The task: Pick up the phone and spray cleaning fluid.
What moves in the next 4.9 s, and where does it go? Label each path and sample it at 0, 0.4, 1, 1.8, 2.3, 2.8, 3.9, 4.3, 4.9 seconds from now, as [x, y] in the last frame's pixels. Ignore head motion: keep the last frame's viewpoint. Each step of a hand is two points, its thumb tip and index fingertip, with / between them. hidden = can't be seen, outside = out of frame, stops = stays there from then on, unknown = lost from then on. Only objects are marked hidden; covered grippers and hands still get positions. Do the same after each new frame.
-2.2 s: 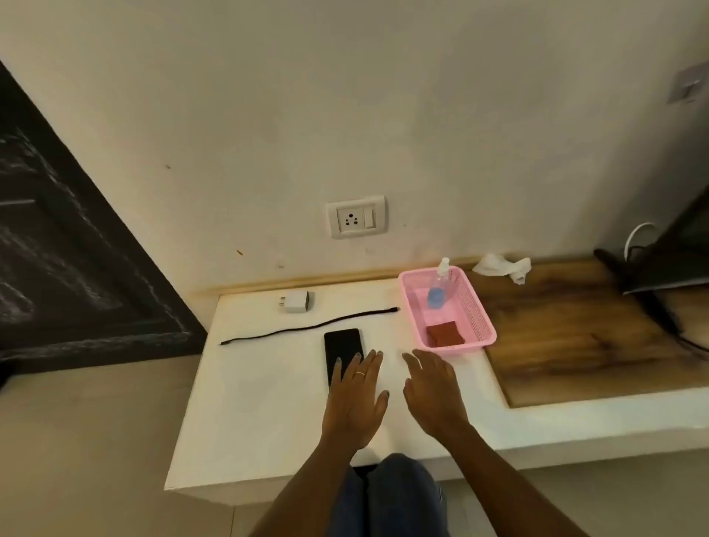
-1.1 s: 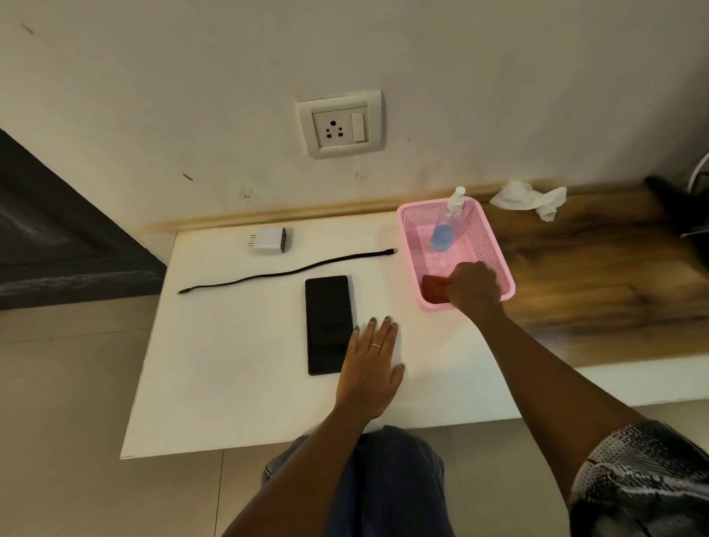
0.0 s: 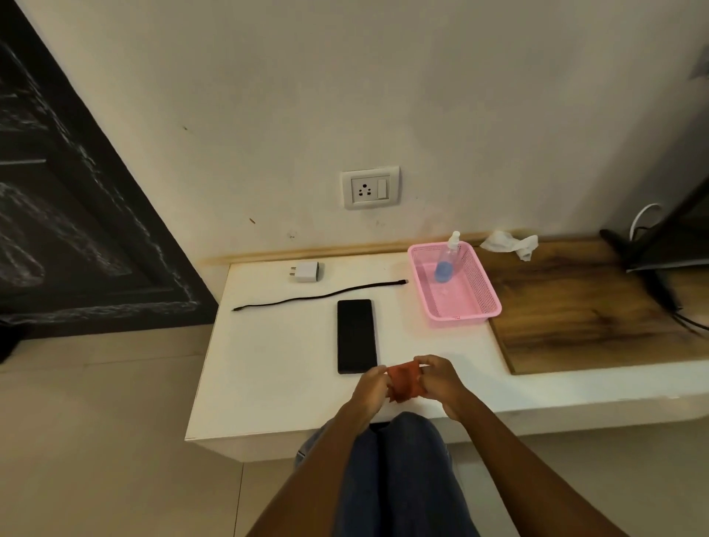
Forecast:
black smartphone: [357, 335] [357, 335] [357, 335] [361, 335] [357, 336] [334, 349] [292, 407] stops
clear spray bottle with blue liquid: [448, 259] [448, 259] [448, 259] [442, 263] [446, 272] [417, 309] [369, 452] [360, 491] [339, 436]
left hand: [392, 381]/[394, 373] [391, 376]/[391, 371] [364, 347]/[359, 329] [335, 324]/[346, 332] [335, 332]/[343, 334] [306, 344]/[331, 343] [252, 379]/[321, 373] [250, 378]/[318, 375] [252, 380]/[313, 383]
right hand: [414, 365]/[416, 362] [423, 374]/[425, 360] [453, 301]/[448, 292] [442, 255]/[456, 225] [440, 263]/[466, 234] [412, 299]/[449, 261] [352, 387]/[316, 412] [332, 419]/[269, 392] [301, 429]/[316, 348]

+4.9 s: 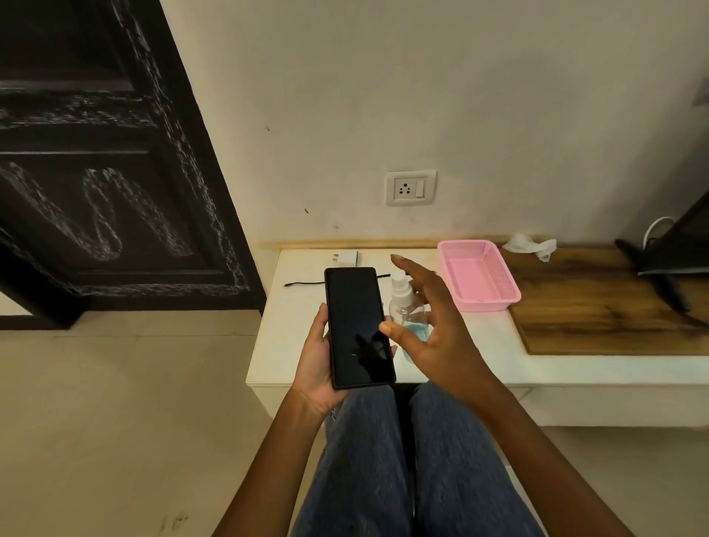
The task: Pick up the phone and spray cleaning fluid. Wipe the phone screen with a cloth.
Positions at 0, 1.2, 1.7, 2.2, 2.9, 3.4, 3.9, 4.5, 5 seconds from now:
black smartphone: [359, 327] [364, 325] [360, 329] [362, 327] [347, 315] [347, 321] [350, 322] [351, 330] [349, 366]
small orange cloth: [435, 355] [435, 355] [435, 355] [435, 355] [435, 355] [435, 355] [435, 353] [437, 340] [428, 343]
clear spray bottle with blue liquid: [409, 318] [402, 320] [392, 332] [419, 299] [398, 296] [402, 302] stops
left hand: [330, 306]/[374, 312] [339, 303]/[380, 307] [346, 303]/[386, 308] [339, 305]/[381, 310] [328, 298]/[364, 302] [328, 304]/[364, 310] [333, 305]/[369, 310] [330, 310]/[368, 315] [328, 339]/[374, 341]
right hand: [377, 323]/[396, 260] [380, 316]/[375, 270] [364, 327]/[358, 283] [405, 272]/[419, 232] [393, 298]/[403, 284] [397, 316]/[411, 288] [432, 347]/[444, 337] [433, 331]/[444, 333] [426, 325]/[437, 325]

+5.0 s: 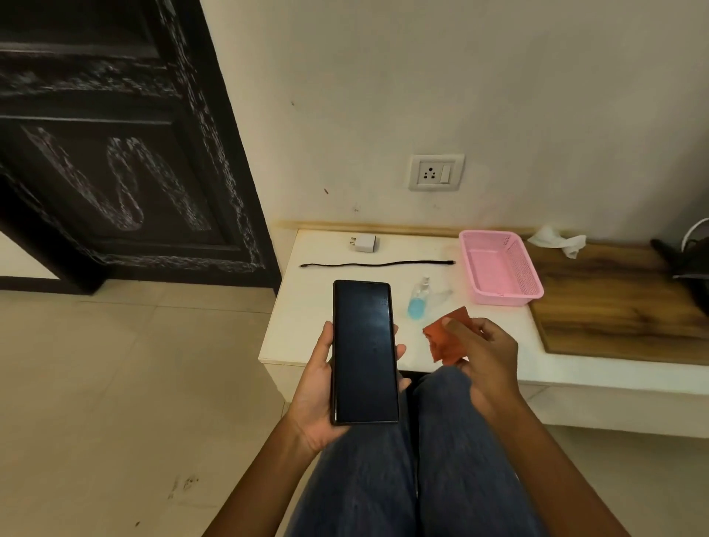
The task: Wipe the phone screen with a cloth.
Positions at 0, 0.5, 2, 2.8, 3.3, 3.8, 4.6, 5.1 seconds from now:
black smartphone: [364, 352] [376, 387] [386, 362] [380, 356] [375, 357] [385, 366] [391, 364] [385, 366]
small orange cloth: [446, 334] [448, 338] [408, 310] [399, 305] [390, 316] [405, 309] [404, 307] [387, 321]
left hand: [345, 323]/[391, 329] [353, 354]/[409, 360] [363, 332]/[411, 347] [353, 326]/[404, 340] [351, 327]/[399, 340] [363, 334]/[410, 352] stops
right hand: [445, 316]/[457, 317] [445, 310]/[454, 304] [422, 346]/[408, 307] [412, 346]/[398, 306] [408, 346]/[387, 320] [433, 335]/[401, 307] [425, 330]/[397, 306] [403, 344]/[383, 324]

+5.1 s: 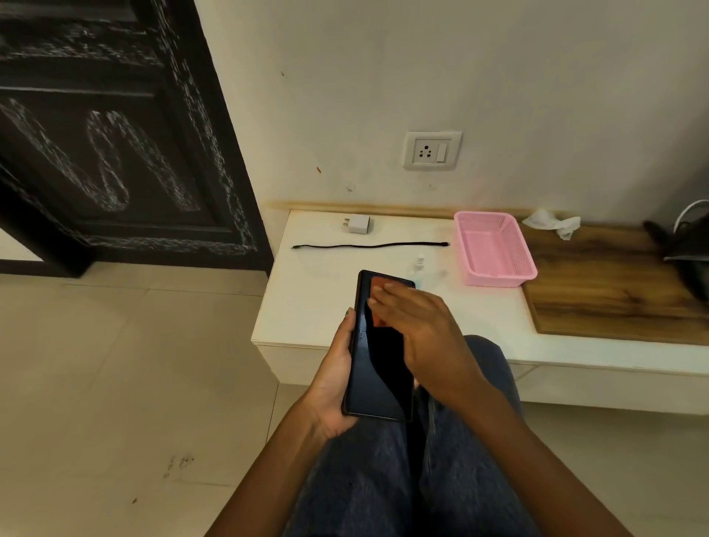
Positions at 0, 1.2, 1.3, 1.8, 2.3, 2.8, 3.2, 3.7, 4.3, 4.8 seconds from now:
small orange cloth: [381, 300] [391, 291] [386, 288] [382, 305] [389, 297] [370, 305] [367, 309] [371, 310] [365, 323] [373, 322]
left hand: [362, 312]/[405, 331] [362, 313]/[412, 334] [363, 310]/[412, 331] [365, 314]/[413, 335] [368, 316]/[412, 336] [360, 310]/[400, 325] [351, 309]/[398, 325] [327, 304]/[389, 315] [323, 302]/[388, 317] [329, 301]/[395, 318]
right hand: [397, 323]/[377, 303] [413, 303]/[387, 285] [402, 303]/[380, 287] [404, 308]/[376, 299] [407, 308]/[380, 288] [393, 325]/[367, 303] [390, 332]/[364, 307] [395, 330]/[367, 305] [382, 342]/[359, 324] [394, 333]/[368, 319]

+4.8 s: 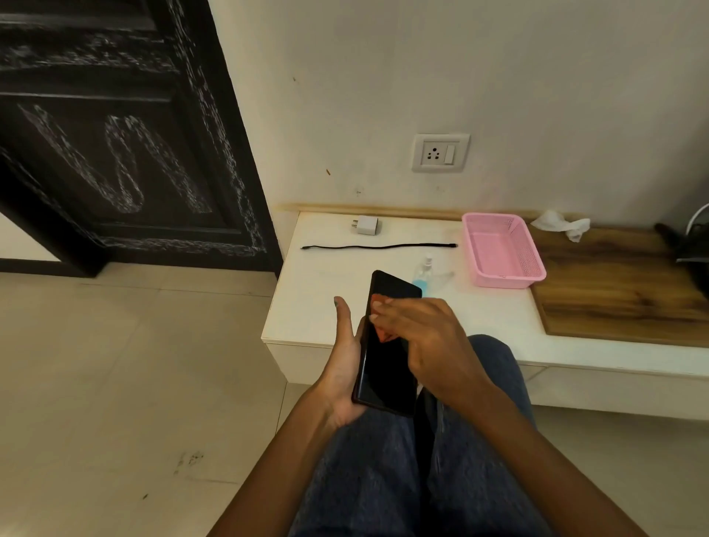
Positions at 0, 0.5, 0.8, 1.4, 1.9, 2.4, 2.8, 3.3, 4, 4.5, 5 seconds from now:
black smartphone: [388, 345] [393, 343] [394, 344] [388, 344] [388, 344] [377, 339] [377, 340] [368, 337] stops
small orange cloth: [382, 319] [406, 304] [410, 308] [399, 326] [412, 316] [398, 331] [406, 328] [399, 319] [399, 322] [399, 318] [401, 325]
left hand: [339, 298]/[403, 315] [346, 298]/[404, 313] [346, 298]/[406, 314] [342, 300]/[409, 320] [337, 301]/[402, 319] [327, 298]/[397, 318] [327, 299]/[397, 322] [319, 298]/[390, 317] [324, 302]/[392, 322] stops
right hand: [403, 330]/[377, 316] [429, 328]/[405, 301] [434, 335]/[410, 306] [422, 345]/[398, 321] [427, 345]/[406, 316] [418, 356]/[393, 331] [425, 347]/[401, 326] [420, 341]/[395, 318] [411, 339]/[394, 316] [419, 335]/[395, 310] [426, 343]/[399, 321]

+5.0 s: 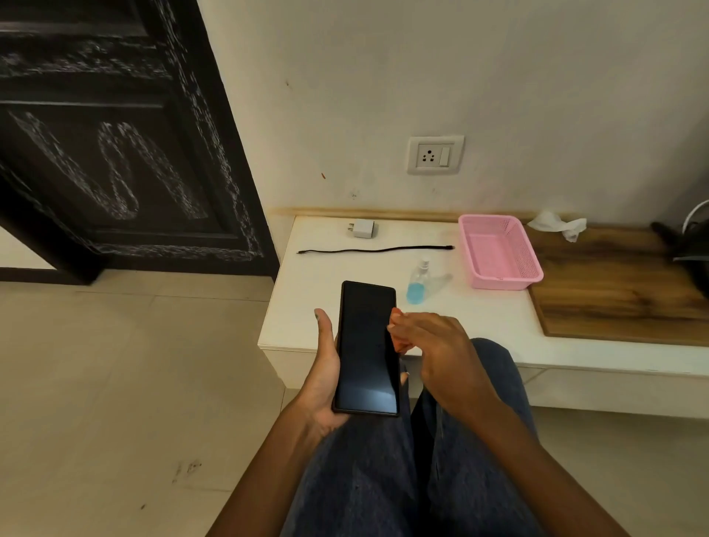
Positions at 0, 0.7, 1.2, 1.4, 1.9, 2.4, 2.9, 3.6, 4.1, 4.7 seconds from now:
small orange cloth: [398, 331] [397, 333] [388, 341] [391, 335] [383, 341] [373, 347] [391, 336] [383, 345] [383, 340] [380, 337]
right hand: [423, 349]/[395, 327] [425, 360]/[395, 330] [408, 370]/[387, 341] [416, 357]/[393, 328] [407, 364]/[384, 335] [401, 374]/[368, 350] [408, 365]/[386, 340] [403, 368]/[383, 346] [397, 364]/[380, 345] [399, 365]/[380, 339]

